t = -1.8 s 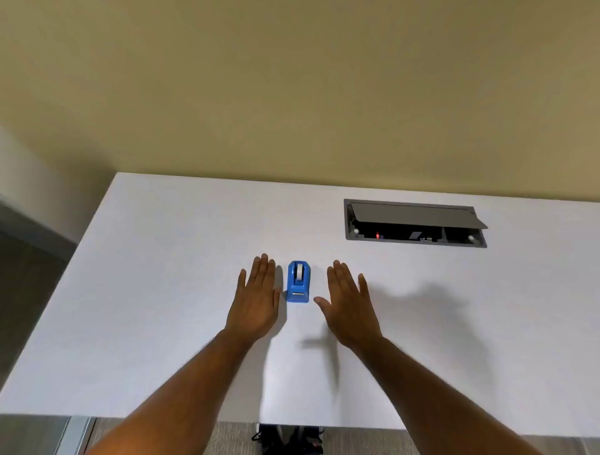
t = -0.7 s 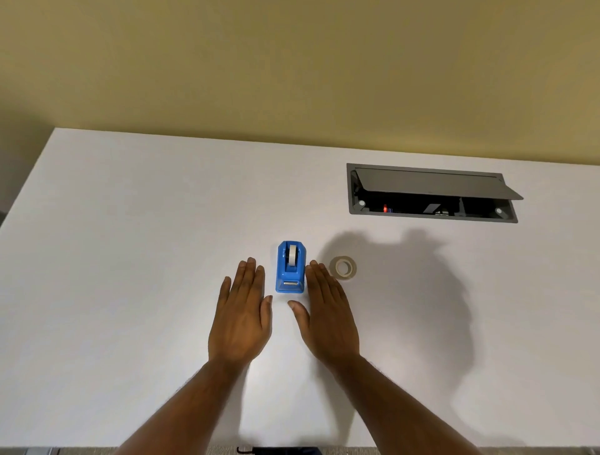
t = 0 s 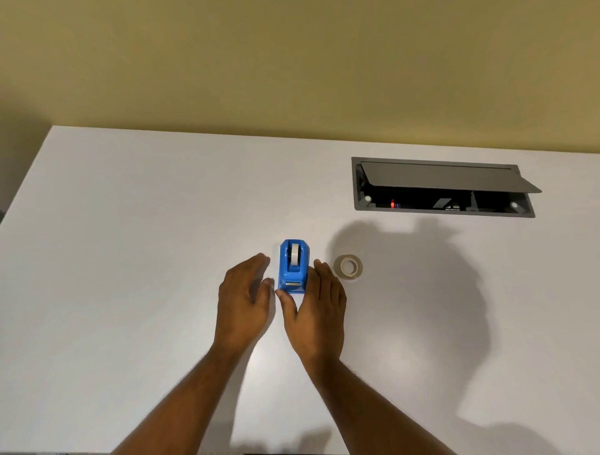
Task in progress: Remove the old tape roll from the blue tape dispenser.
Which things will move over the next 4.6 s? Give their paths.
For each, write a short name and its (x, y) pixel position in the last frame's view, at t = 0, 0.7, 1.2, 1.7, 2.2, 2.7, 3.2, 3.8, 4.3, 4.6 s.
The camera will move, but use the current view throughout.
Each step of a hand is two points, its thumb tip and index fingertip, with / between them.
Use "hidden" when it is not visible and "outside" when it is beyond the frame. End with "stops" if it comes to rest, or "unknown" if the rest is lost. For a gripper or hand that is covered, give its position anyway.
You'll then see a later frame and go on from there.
thin white tape roll: (294, 254) (295, 255) (297, 251) (291, 259) (290, 273) (283, 275) (283, 274) (291, 272) stops
black tape spindle: hidden hidden hidden (285, 260) (285, 275) (279, 276) (279, 276) (286, 271) (289, 272) (292, 272)
left hand: (265, 279)/(264, 259) (296, 264)/(298, 245) (298, 259)/(302, 238) (287, 270)/(291, 240) (288, 284)/(292, 253) (278, 285)/(286, 255) (281, 284)/(285, 254) (289, 281)/(287, 257) (299, 280)/(291, 252) (298, 284)/(291, 253)
right hand: (280, 288)/(310, 268) (279, 290)/(312, 266) (280, 288)/(312, 266) (297, 294)/(315, 265) (302, 281)/(300, 262) (292, 278)/(292, 263) (291, 275)/(289, 262) (297, 274)/(297, 262) stops

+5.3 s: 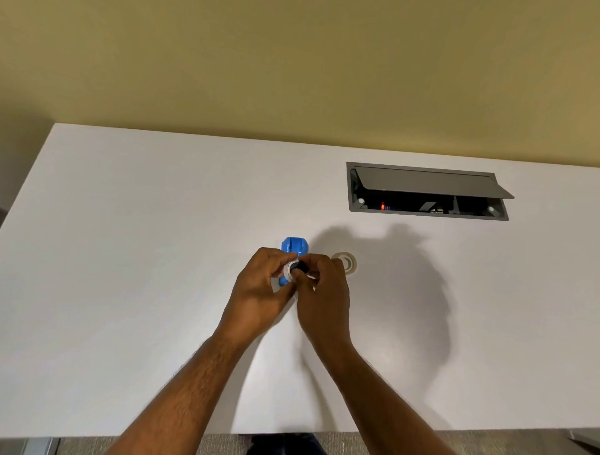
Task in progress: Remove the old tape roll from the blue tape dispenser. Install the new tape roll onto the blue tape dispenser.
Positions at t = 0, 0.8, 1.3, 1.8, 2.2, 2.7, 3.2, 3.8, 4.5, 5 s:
thin white tape roll: (293, 271) (241, 257) (232, 258) stops
black tape spindle: (300, 268) (317, 276) (318, 287) (315, 287) (313, 281) (301, 276) (299, 273) (304, 260) (294, 255) (287, 256)
thick beige tape roll: (344, 263) (344, 263) (344, 263) (344, 263) (344, 263) (344, 263) (344, 262) (303, 259) (294, 256) (286, 257)
left hand: (300, 280)/(300, 252) (256, 265)/(244, 247) (242, 266)/(231, 249) (255, 264)/(241, 237) (302, 285)/(301, 262) (296, 279)/(302, 266) (293, 277)/(298, 262) (296, 267)/(299, 250) (287, 264)/(292, 244) (282, 269)/(286, 248)
right hand: (300, 268)/(299, 261) (319, 279)/(319, 267) (321, 289)/(321, 277) (317, 290)/(317, 277) (315, 289)/(317, 272) (333, 286)/(338, 264) (339, 274)/(341, 253) (293, 270)/(313, 239) (288, 268)/(296, 236) (279, 271)/(288, 241)

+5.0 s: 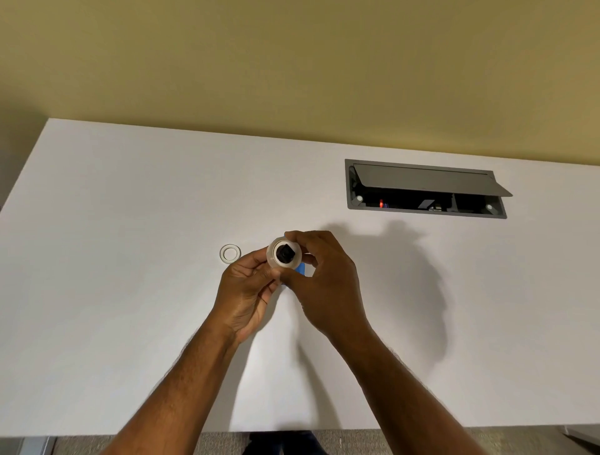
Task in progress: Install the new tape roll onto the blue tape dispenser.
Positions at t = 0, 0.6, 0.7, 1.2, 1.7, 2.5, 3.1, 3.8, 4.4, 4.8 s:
black tape spindle: (285, 253) (279, 255) (280, 255) (286, 253) (290, 265) (289, 247) (292, 247) hidden hidden hidden
thick beige tape roll: (284, 254) (279, 255) (280, 255) (281, 255) (293, 265) (293, 245) stops
left hand: (279, 267)/(283, 246) (277, 268)/(283, 248) (277, 270)/(282, 248) (275, 260)/(275, 242) (282, 270)/(286, 255) (284, 250)/(289, 242) (286, 245)/(292, 244) (286, 243)/(284, 236) (286, 242)/(285, 237) (275, 242)/(283, 235)
right hand: (276, 269)/(286, 238) (267, 269)/(281, 243) (268, 269)/(282, 242) (292, 258)/(292, 250) (300, 264)/(300, 258) (302, 245)/(300, 244) (305, 244)/(303, 244) (313, 249)/(308, 247) (295, 249)/(300, 263) (293, 251)/(299, 261)

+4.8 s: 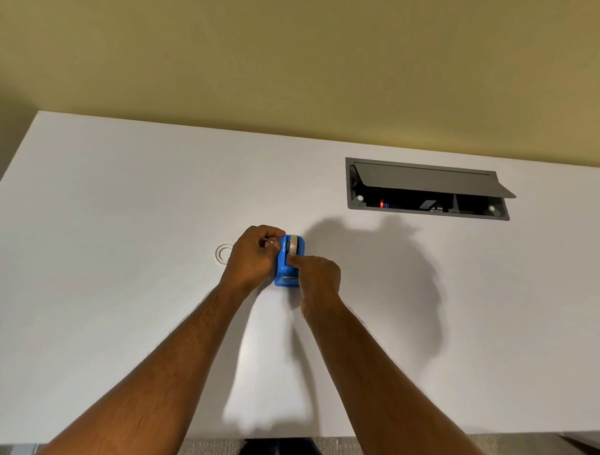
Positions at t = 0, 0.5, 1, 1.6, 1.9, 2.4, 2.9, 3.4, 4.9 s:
left hand: (273, 243)/(281, 235) (280, 256)/(287, 233) (280, 256)/(287, 232) (279, 255)/(286, 232) (279, 255)/(286, 231) (278, 256)/(286, 232) (278, 256)/(286, 233) (277, 256)/(285, 233) (258, 262)/(264, 233)
right hand: (291, 252)/(297, 262) (290, 255)/(296, 264) (290, 270)/(294, 275) (287, 292)/(298, 297) (284, 297)/(290, 304) (287, 286)/(288, 293) (291, 282)/(301, 301) (289, 284)/(307, 297) (317, 268)/(321, 239)

